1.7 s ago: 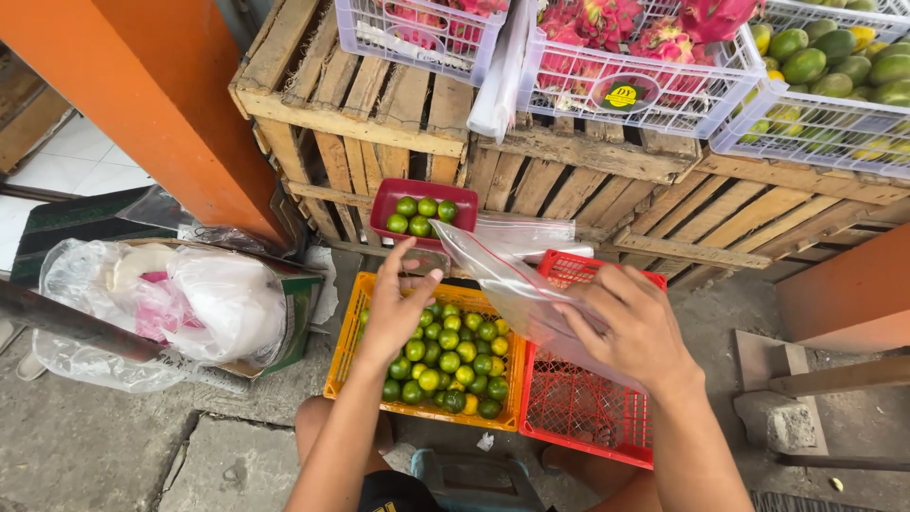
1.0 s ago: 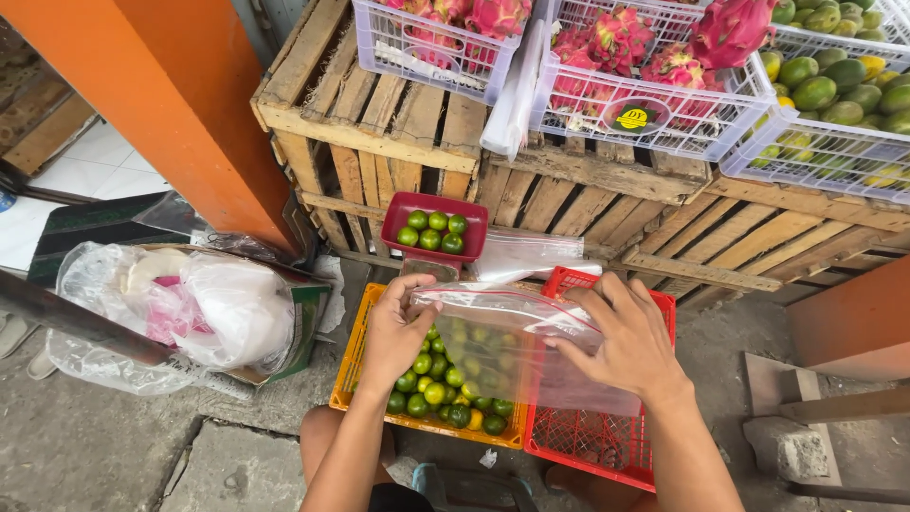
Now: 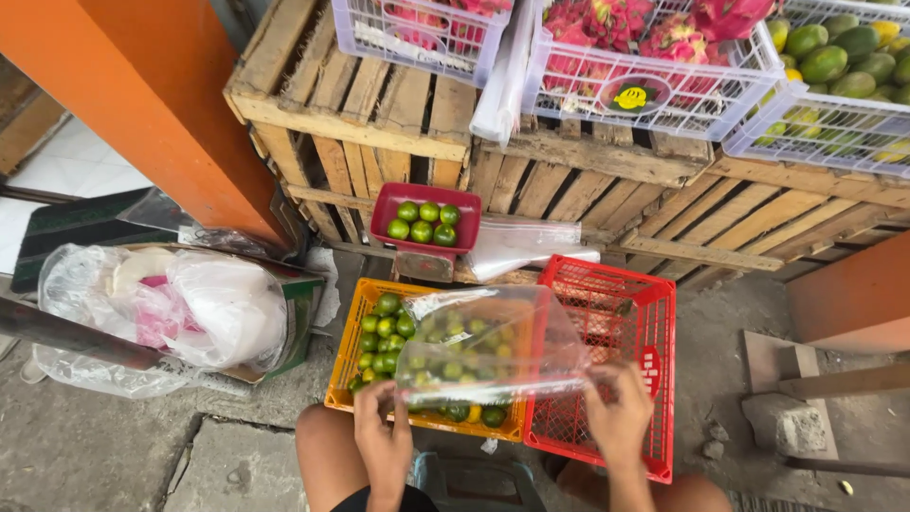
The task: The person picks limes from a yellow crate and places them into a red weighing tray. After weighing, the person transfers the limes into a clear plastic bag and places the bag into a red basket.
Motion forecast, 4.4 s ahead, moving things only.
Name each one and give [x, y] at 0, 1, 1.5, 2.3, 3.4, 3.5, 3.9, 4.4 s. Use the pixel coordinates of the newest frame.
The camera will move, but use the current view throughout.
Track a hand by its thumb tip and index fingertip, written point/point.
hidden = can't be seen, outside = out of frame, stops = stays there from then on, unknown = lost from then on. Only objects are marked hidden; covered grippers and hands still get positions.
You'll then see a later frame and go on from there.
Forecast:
clear plastic zip bag: [491, 346] [495, 392] [516, 392] [505, 389] [514, 368] [506, 362] [507, 381] [514, 405]
left hand: [400, 394]/[395, 384] [428, 393]/[410, 419] [444, 406]/[428, 402] [423, 385]/[412, 398] [411, 387]/[403, 364] [409, 371]/[402, 364] [429, 383]/[421, 379] [442, 391]/[444, 396]
right hand: [581, 375]/[591, 373] [579, 397]/[581, 401] [594, 412]/[592, 368] [590, 389]/[585, 373] [610, 386]/[617, 383] [597, 391]/[608, 378] [596, 384]/[594, 361] [590, 382]/[586, 386]

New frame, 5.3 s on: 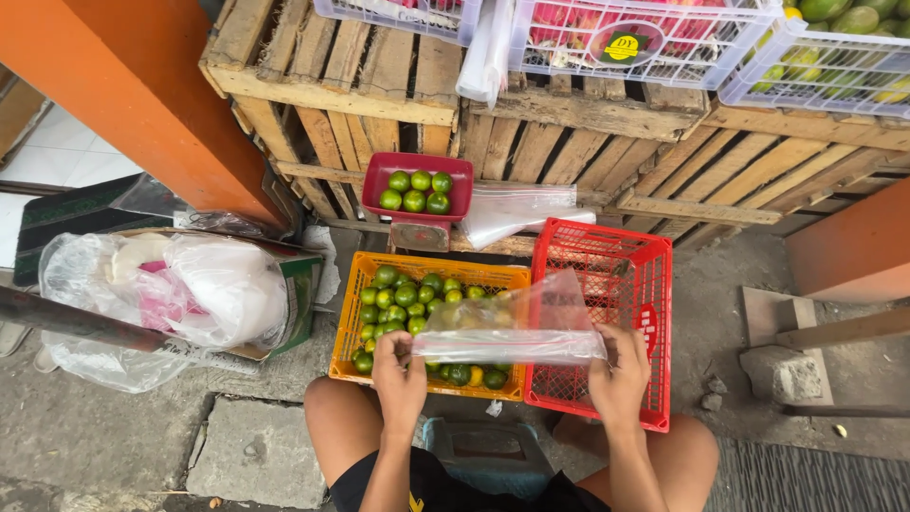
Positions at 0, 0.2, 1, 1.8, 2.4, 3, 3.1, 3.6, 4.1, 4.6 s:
clear plastic zip bag: [508, 330] [498, 320] [503, 358] [513, 358] [517, 332] [486, 359] [487, 362] [472, 364] [475, 364] [503, 369]
left hand: [415, 347]/[412, 342] [406, 337]/[401, 331] [428, 353]/[426, 360] [448, 374]/[428, 362] [416, 352]/[416, 345] [419, 354]/[412, 348] [422, 363]/[418, 353] [409, 388]/[405, 371] [419, 384]/[419, 370] [455, 411]/[450, 380]
right hand: [606, 357]/[598, 326] [583, 342]/[594, 342] [587, 340]/[571, 327] [611, 354]/[588, 315] [605, 367]/[610, 328] [560, 358]/[562, 348] [562, 364]/[560, 353] [528, 380]/[532, 350] [541, 376]/[537, 354] [570, 367]/[568, 359]

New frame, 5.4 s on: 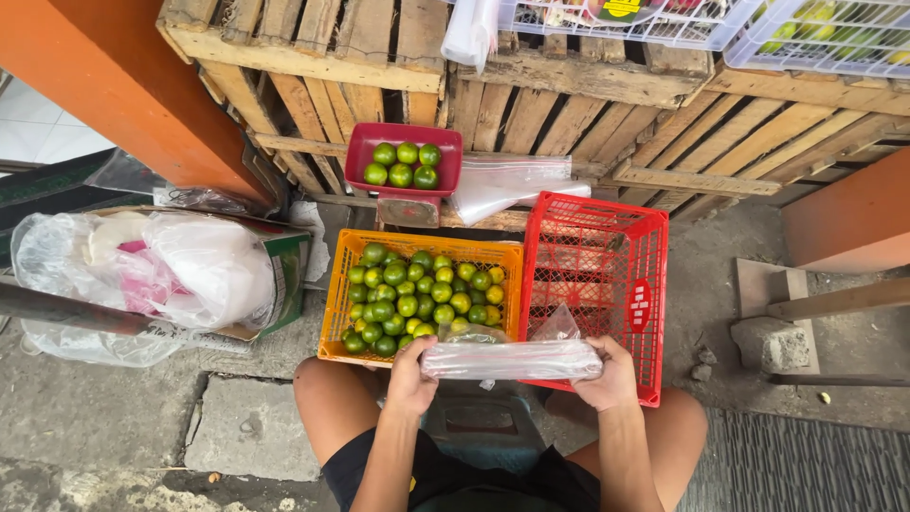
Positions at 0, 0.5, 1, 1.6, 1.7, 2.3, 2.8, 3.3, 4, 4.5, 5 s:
clear plastic zip bag: [509, 356] [578, 342] [587, 342] [593, 355] [584, 352] [573, 350] [574, 357] [575, 349] [573, 332] stops
red plastic basket: [591, 294] [591, 294] [591, 294] [591, 294] [591, 294] [591, 294] [591, 294] [595, 290] [587, 277] [582, 275] [581, 272]
left hand: [437, 339]/[434, 343] [496, 362]/[501, 349] [519, 342]/[510, 320] [562, 366]/[571, 333] [569, 364]/[577, 329] [554, 370]/[552, 333] [579, 384]/[562, 377] [568, 391]/[566, 370] [571, 376]/[563, 352] [496, 353]/[486, 327] [436, 340]/[410, 317]
right hand: [589, 343]/[586, 343] [640, 338]/[668, 335] [656, 356]/[669, 339] [651, 351]/[663, 319] [622, 348]/[609, 345] [587, 366]/[593, 347] [589, 380]/[589, 351] [636, 371]/[670, 347] [648, 361]/[661, 326] [639, 360]/[658, 327] [489, 247]/[496, 225]

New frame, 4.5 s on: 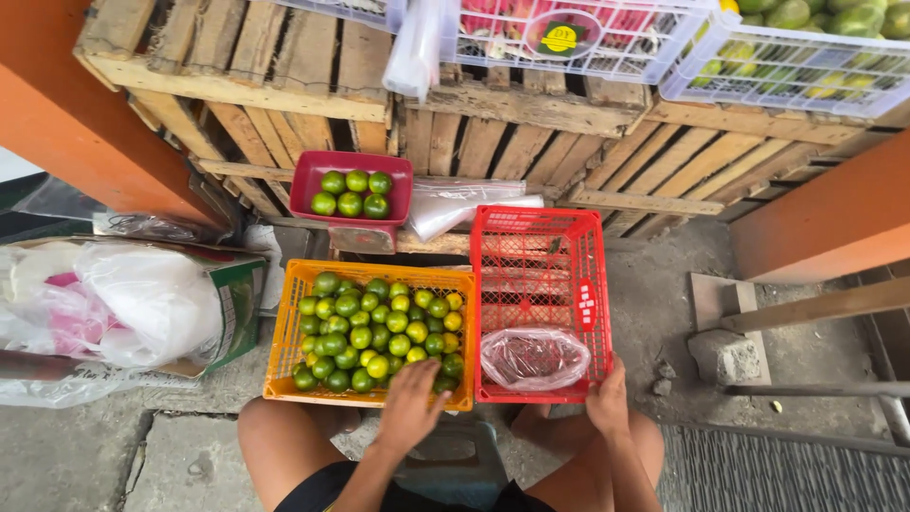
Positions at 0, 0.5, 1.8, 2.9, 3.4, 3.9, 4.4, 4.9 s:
dark green lime: [375, 206] [375, 206] [539, 358] [511, 349] stops
yellow-green lime: [380, 183] [380, 183] [380, 183] [380, 183] [379, 205] [443, 243] [549, 356] [534, 349]
left hand: [451, 390]/[441, 362] [391, 377]/[365, 353] [388, 379]/[365, 354] stops
right hand: [597, 386]/[614, 352] [441, 280]/[447, 258] [534, 371]/[536, 345] [444, 252]/[440, 243] [374, 212]/[388, 204] [428, 245]/[430, 241] [545, 360]/[541, 342] [524, 361]/[537, 342]

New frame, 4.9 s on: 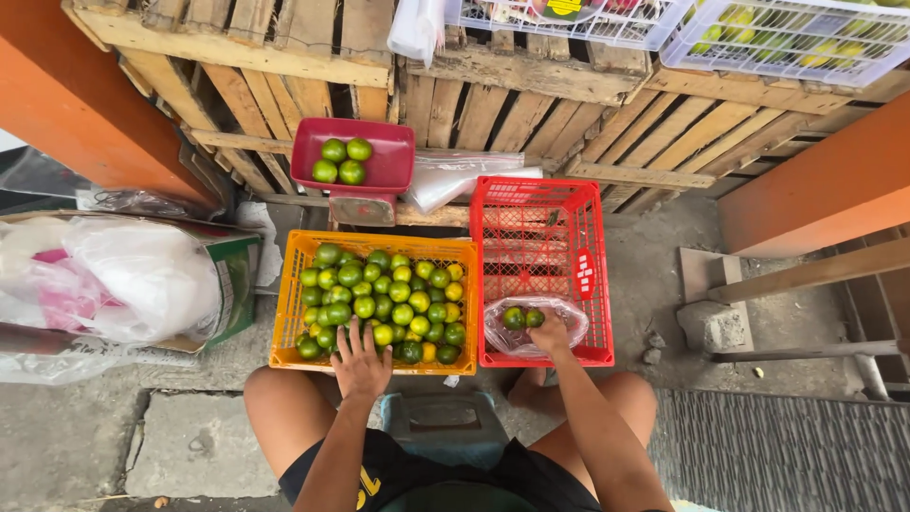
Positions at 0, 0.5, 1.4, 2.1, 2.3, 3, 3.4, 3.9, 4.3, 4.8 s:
green lime: [351, 172] [351, 172] [350, 167] [490, 217] [576, 282] [550, 319] [552, 309] hidden hidden hidden
green lime: [324, 171] [324, 171] [324, 171] [324, 171] [324, 171] [324, 171] [324, 171] [324, 171] [324, 171] [366, 163]
right hand: [525, 329]/[536, 311] [531, 326]/[543, 319] [340, 174]/[374, 136] [475, 212]/[476, 201] [572, 269]/[576, 266] [537, 328]/[560, 315] [540, 325]/[540, 316] [541, 313]/[545, 308] [439, 206]/[433, 198] [357, 169]/[379, 178]

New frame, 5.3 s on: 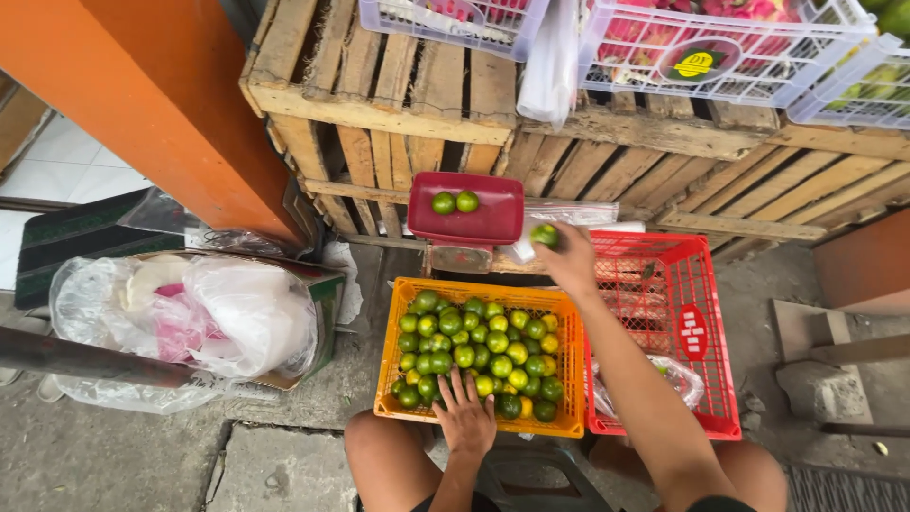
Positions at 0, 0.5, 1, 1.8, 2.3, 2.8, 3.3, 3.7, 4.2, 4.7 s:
green lime: [543, 236] [651, 384] [611, 398] stops
green lime: [466, 202] [466, 202] [466, 202] [466, 202] [463, 203] [475, 199] [657, 367] [644, 395] [634, 395] [634, 395]
right hand: [536, 245]/[546, 224] [639, 386]/[649, 369] [616, 413]/[622, 407] [559, 285]/[558, 283] [465, 216]/[459, 191] [469, 211]/[470, 187] [645, 373]/[646, 351] [642, 406]/[637, 381] [641, 415]/[644, 406] [649, 395]/[642, 399]

